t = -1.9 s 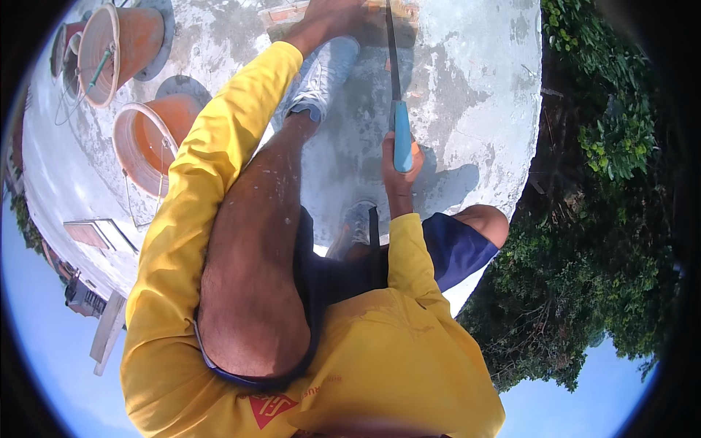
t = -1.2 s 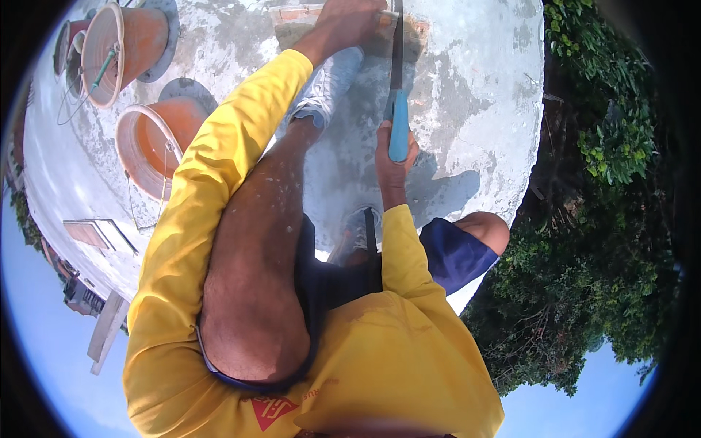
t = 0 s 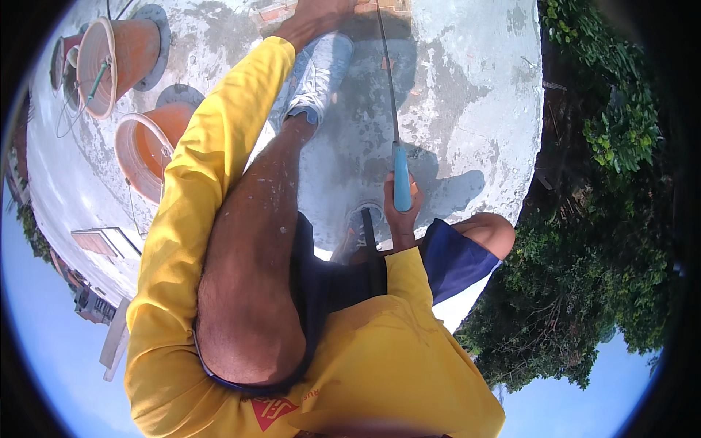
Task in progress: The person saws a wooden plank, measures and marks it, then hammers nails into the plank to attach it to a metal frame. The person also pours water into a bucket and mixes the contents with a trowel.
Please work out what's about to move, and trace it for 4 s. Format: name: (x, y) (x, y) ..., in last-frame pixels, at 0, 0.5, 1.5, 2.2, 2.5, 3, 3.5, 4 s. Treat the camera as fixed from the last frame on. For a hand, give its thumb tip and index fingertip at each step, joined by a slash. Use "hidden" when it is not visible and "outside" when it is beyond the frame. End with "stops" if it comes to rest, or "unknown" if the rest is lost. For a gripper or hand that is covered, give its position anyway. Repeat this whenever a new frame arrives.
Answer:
hand saw with blue handle: (392, 99) (389, 60) (376, 76) (380, 73) (378, 42) (392, 104) (384, 49) (390, 96)
wide wooden plank: (329, 9) (331, 16) (344, 26) (321, 14) (318, 12) (318, 10) (324, 11) (326, 10)
right hand: (389, 169)/(391, 168) (385, 146)/(387, 147) (368, 162)/(371, 157) (382, 164)/(384, 158) (383, 145)/(387, 145) (390, 166)/(392, 161) (385, 143)/(385, 133) (389, 155)/(390, 149)

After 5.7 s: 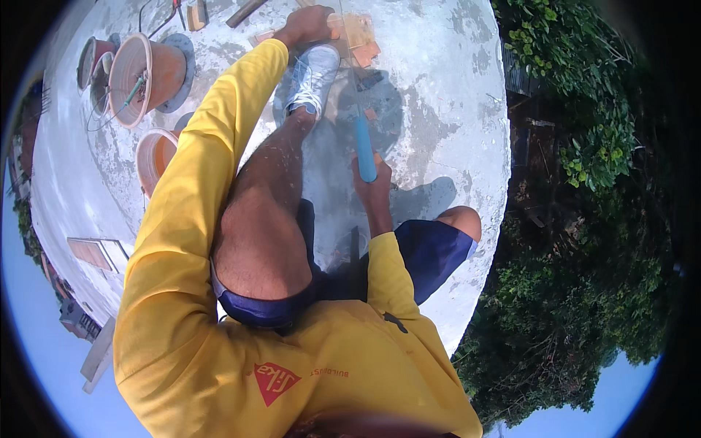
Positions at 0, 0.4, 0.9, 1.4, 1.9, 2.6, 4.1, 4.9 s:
hand saw with blue handle: (355, 88) (367, 112) (365, 96) (366, 107) (367, 121) (369, 119) (372, 164) (245, 10)
wide wooden plank: (312, 33) (313, 37) (331, 41) (339, 47) (335, 43) (325, 49) (276, 39) (259, 131)
left hand: (333, 31)/(335, 15) (336, 36)/(339, 19) (334, 41)/(336, 25) (333, 43)/(334, 27) (332, 43)/(332, 26) (334, 41)/(333, 24) (321, 31)/(313, 14) (264, 106)/(255, 103)
right hand: (355, 155)/(357, 148) (362, 159)/(363, 155) (362, 170)/(362, 164) (362, 173)/(364, 167) (363, 181)/(364, 177) (363, 190)/(365, 186) (365, 216)/(368, 213) (265, 49)/(252, 37)

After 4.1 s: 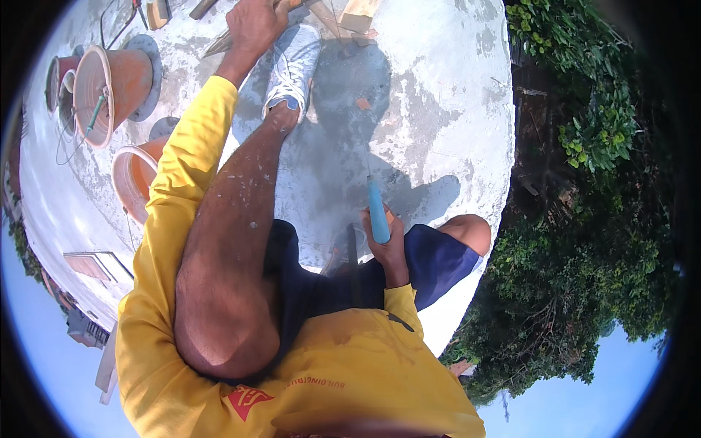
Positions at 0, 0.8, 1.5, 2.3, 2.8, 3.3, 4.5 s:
hand saw with blue handle: (367, 159) outside (193, 19) stops
wide wooden plank: (246, 27) (238, 132) (232, 129) (59, 99) hidden hidden outside
hammer with wooden handle: (324, 15) (324, 15) outside (383, 110) outside hidden outside
left hand: (300, 13)/outside (241, 104)/(231, 100) (238, 108)/(229, 105) (48, 106)/(62, 104) unknown
right hand: (363, 217)/(365, 213) (235, 40)/(218, 29) outside (366, 64)/(352, 72) unknown

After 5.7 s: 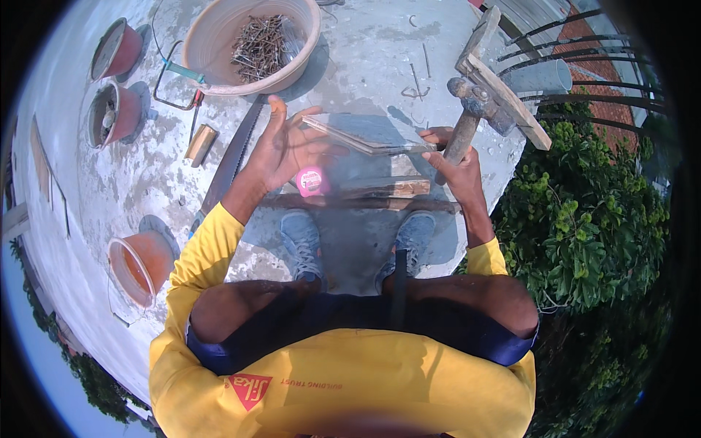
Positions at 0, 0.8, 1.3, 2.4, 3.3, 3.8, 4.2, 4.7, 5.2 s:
wide wooden plank: (367, 136) (356, 125) (337, 130) (323, 134) (325, 150) (317, 152) (323, 152) (314, 130) (387, 125)
hammer with wooden handle: (462, 134) (435, 125) (435, 151) stops
short narrow wooden block: (383, 188) (383, 188) (383, 188) (387, 146) (373, 119) (343, 133) (333, 135) (378, 138) (384, 193)
left hand: (301, 114)/(325, 110) (330, 139)/(331, 128) (311, 138)/(318, 127) (317, 158)/(318, 137) (320, 181)/(320, 159) (318, 186)/(323, 151) (319, 185)/(323, 161) (303, 165)/(314, 148) (244, 72)/(260, 79)
right hand: (422, 157)/(426, 141) (412, 141)/(417, 127) (436, 175)/(447, 156) (406, 168)/(411, 137) (380, 138)/(388, 110) (351, 165)/(348, 130) (358, 152)/(357, 120) (379, 149)/(380, 135) (407, 140)/(405, 130)

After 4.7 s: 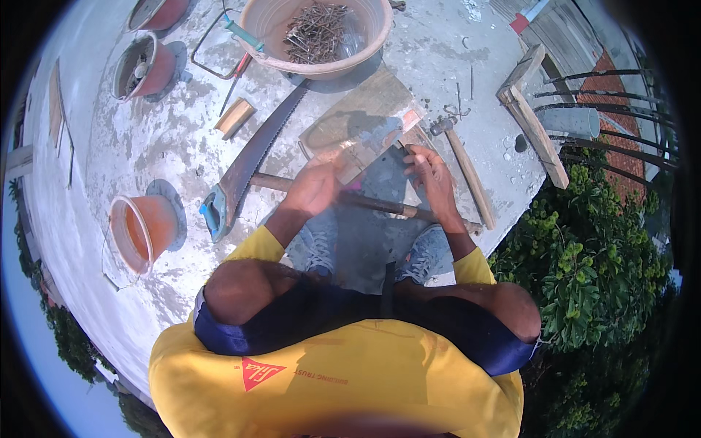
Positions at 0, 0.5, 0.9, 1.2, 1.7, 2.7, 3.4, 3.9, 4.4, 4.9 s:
wide wooden plank: (361, 126) (430, 137) (414, 159) (408, 150) (396, 154) (335, 132) stops
bucket of nails: (315, 31) (318, 33) (312, 71) (312, 75) (312, 75) (305, 77) (303, 75) (298, 79) stops
short narrow wooden block: (416, 148) (412, 202) hidden hidden hidden hidden hidden hidden hidden hidden
left hand: (342, 158)/(353, 144) (300, 52)/(312, 63) (269, 100)/(275, 107) (233, 73)/(220, 64) (305, 30)/(305, 26) (250, 82)/(243, 74) (255, 82)/(247, 68) (237, 85)/(225, 73) (287, 82)/(284, 67) (215, 74)/(223, 66)
right hand: (416, 159)/(417, 145) (444, 155)/(442, 146) (429, 158)/(432, 154) (421, 155)/(427, 143) (415, 159)/(420, 143) (308, 96)/(302, 96) (304, 104)/(305, 104) (291, 74)/(290, 77) (308, 53)/(302, 56) (313, 53)/(310, 51)

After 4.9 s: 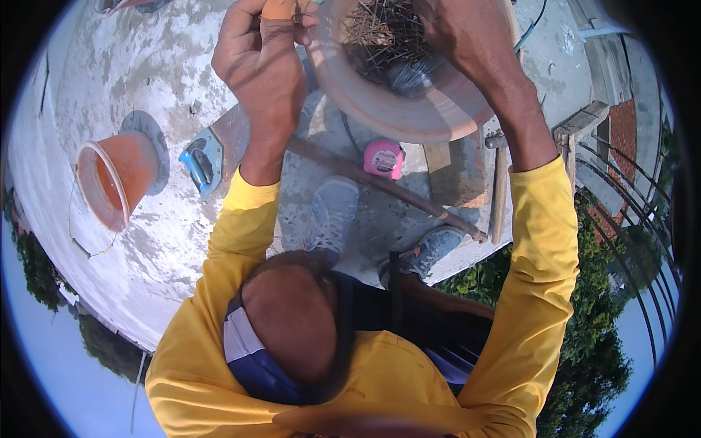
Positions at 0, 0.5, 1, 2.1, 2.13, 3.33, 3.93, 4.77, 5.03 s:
left hand: outside (267, 16)/(279, 4) (265, 18)/(268, 5) (271, 14)/(279, 3) (267, 13)/(278, 3) (268, 12)/(285, 4) (275, 16)/(279, 8) (351, 19)/(359, 11) (367, 17)/(374, 8)
right hand: (419, 14)/(414, 9) (367, 58)/(366, 60) (379, 40)/(374, 43) (367, 57)/(367, 57) (371, 51)/(370, 51) (367, 60)/(367, 59) (361, 62)/(364, 60) (411, 26)/(394, 23) (420, 30)/(399, 31)

